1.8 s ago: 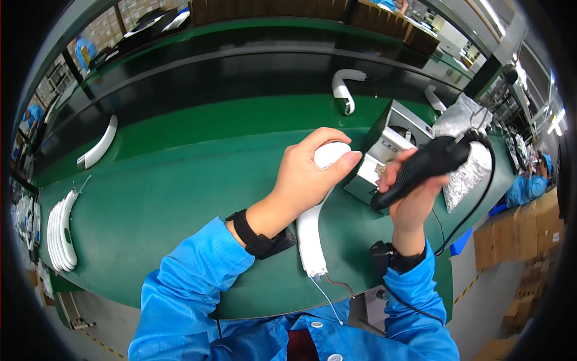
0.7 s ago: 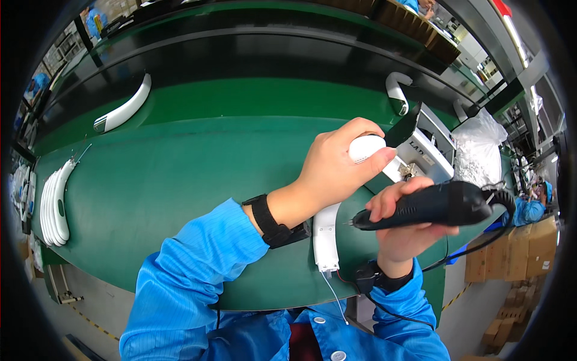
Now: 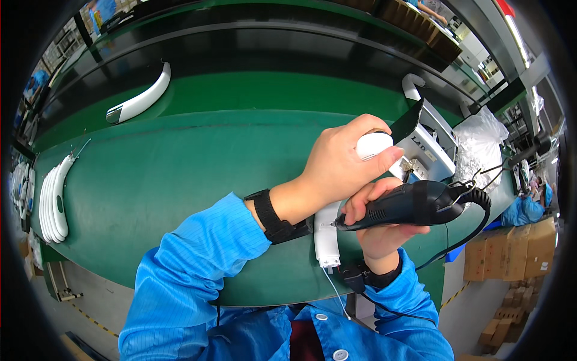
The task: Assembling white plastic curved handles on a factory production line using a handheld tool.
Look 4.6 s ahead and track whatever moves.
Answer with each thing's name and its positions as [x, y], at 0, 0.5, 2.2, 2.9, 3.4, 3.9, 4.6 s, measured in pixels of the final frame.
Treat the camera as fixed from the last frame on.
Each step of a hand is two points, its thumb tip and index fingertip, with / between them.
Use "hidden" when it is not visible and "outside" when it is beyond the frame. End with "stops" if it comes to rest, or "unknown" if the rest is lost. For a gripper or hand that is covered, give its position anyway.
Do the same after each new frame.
black electric screwdriver: [404, 205] [478, 177] [450, 206] [481, 223] [454, 203] [438, 176] [474, 167]
white curved plastic handle: [328, 209] [335, 204] [307, 115] [344, 68] [419, 93] stops
white curved plastic handle: [145, 99] [145, 99] [145, 99] [145, 99] [318, 73] [293, 39] [329, 188]
left hand: [397, 156]/[386, 136] [391, 155]/[383, 136] [309, 55]/[285, 54] [277, 40]/[267, 45] [302, 86]/[304, 74] [278, 50]/[262, 22] [319, 125]/[314, 78]
right hand: [439, 237]/[372, 191] [510, 210]/[473, 152] [478, 238]/[443, 181] [483, 268]/[495, 198] [461, 237]/[442, 170] [433, 188]/[428, 150] [495, 191]/[460, 146]

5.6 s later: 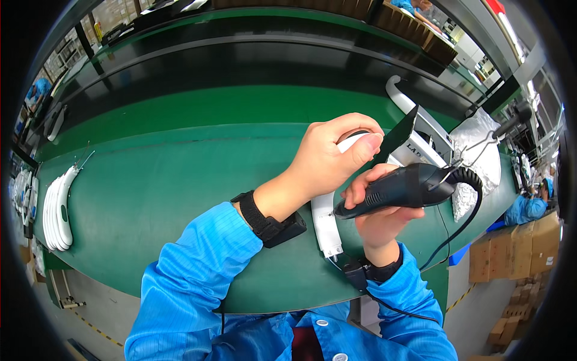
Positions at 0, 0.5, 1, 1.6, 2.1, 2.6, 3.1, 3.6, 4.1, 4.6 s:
black electric screwdriver: [398, 190] [396, 187] [468, 166] [398, 204] [389, 202] [433, 193] [406, 181] [392, 163] [394, 163] [381, 158]
white curved plastic handle: [323, 203] [333, 201] [383, 211] [305, 217] [278, 256] [192, 98] [198, 74] [94, 100] stops
left hand: [378, 140]/[377, 135] [377, 145]/[370, 124] [373, 149]/[367, 129] [376, 150]/[372, 133] [387, 156]/[381, 136] [217, 62]/[204, 57] [231, 100]/[210, 83] [261, 170]/[272, 175] [271, 177]/[273, 180] [267, 186]/[268, 188]
right hand: [436, 222]/[371, 171] [428, 219]/[366, 173] [497, 187]/[455, 145] [442, 240]/[371, 183] [425, 225]/[371, 185] [463, 220]/[429, 167] [433, 196]/[396, 155] [394, 188]/[358, 153] [400, 184]/[356, 163] [386, 175]/[346, 163]

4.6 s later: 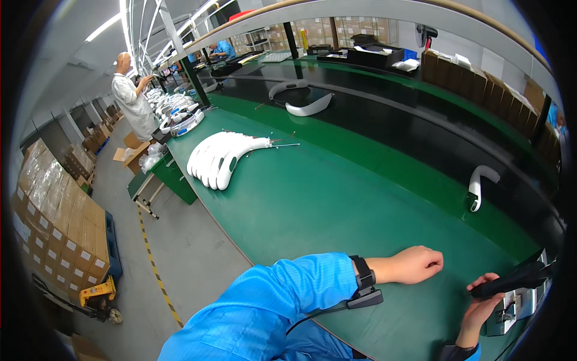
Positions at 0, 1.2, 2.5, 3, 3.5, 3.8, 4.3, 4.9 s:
black electric screwdriver: [509, 281] [514, 281] [508, 285] [511, 282] [507, 280] [510, 280] [518, 317] hidden
white curved plastic handle: [310, 108] [310, 108] [310, 108] [310, 108] [392, 131] [424, 112] [463, 308] [525, 284]
left hand: [438, 266]/[436, 268] [434, 259]/[432, 260] [433, 265]/[430, 267] [441, 229]/[439, 222] [398, 141]/[385, 130] [429, 125]/[424, 111] [486, 260]/[492, 239] [494, 276]/[498, 251]

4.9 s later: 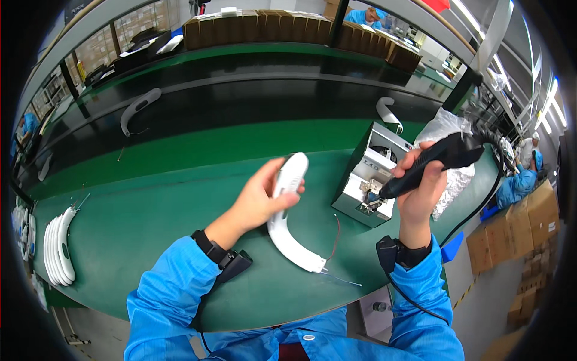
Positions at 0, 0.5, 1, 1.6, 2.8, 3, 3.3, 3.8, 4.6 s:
black electric screwdriver: [433, 163] [411, 161] [370, 216] [363, 215] [367, 217] [358, 220] [356, 219] [350, 218] [404, 202]
white curved plastic handle: [279, 221] [302, 204] [288, 219] [292, 224] [294, 229] [294, 231] [297, 233] [299, 233] [271, 114]
left hand: [299, 193]/[296, 162] [336, 174]/[339, 164] [342, 172]/[342, 166] [348, 178]/[346, 170] [343, 174]/[344, 165] [346, 175]/[345, 166] [347, 177]/[344, 170] [347, 175]/[344, 167] [246, 98]/[233, 100]
right hand: [438, 165]/[422, 145] [409, 164]/[395, 153] [381, 239]/[354, 200] [365, 234]/[342, 207] [384, 234]/[352, 198] [372, 242]/[339, 205] [370, 241]/[335, 206] [354, 241]/[328, 209] [413, 220]/[392, 184]

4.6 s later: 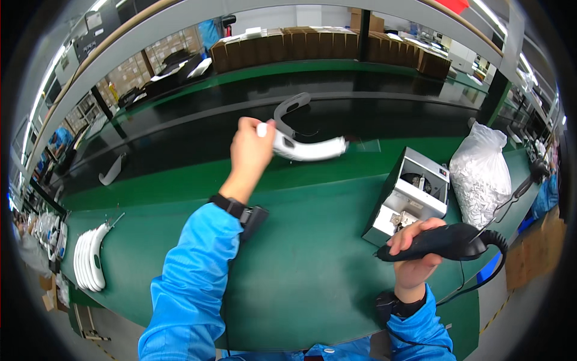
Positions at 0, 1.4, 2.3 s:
black electric screwdriver: [435, 244] [468, 220] [406, 247]
white curved plastic handle: [300, 150] [388, 149] [388, 149]
white curved plastic handle: [287, 106] [305, 255] [321, 257]
left hand: [280, 127]/[267, 129] [294, 314]/[299, 311] [333, 217]/[343, 200]
right hand: [439, 266]/[425, 222] [474, 230]/[461, 198] [409, 274]/[387, 228]

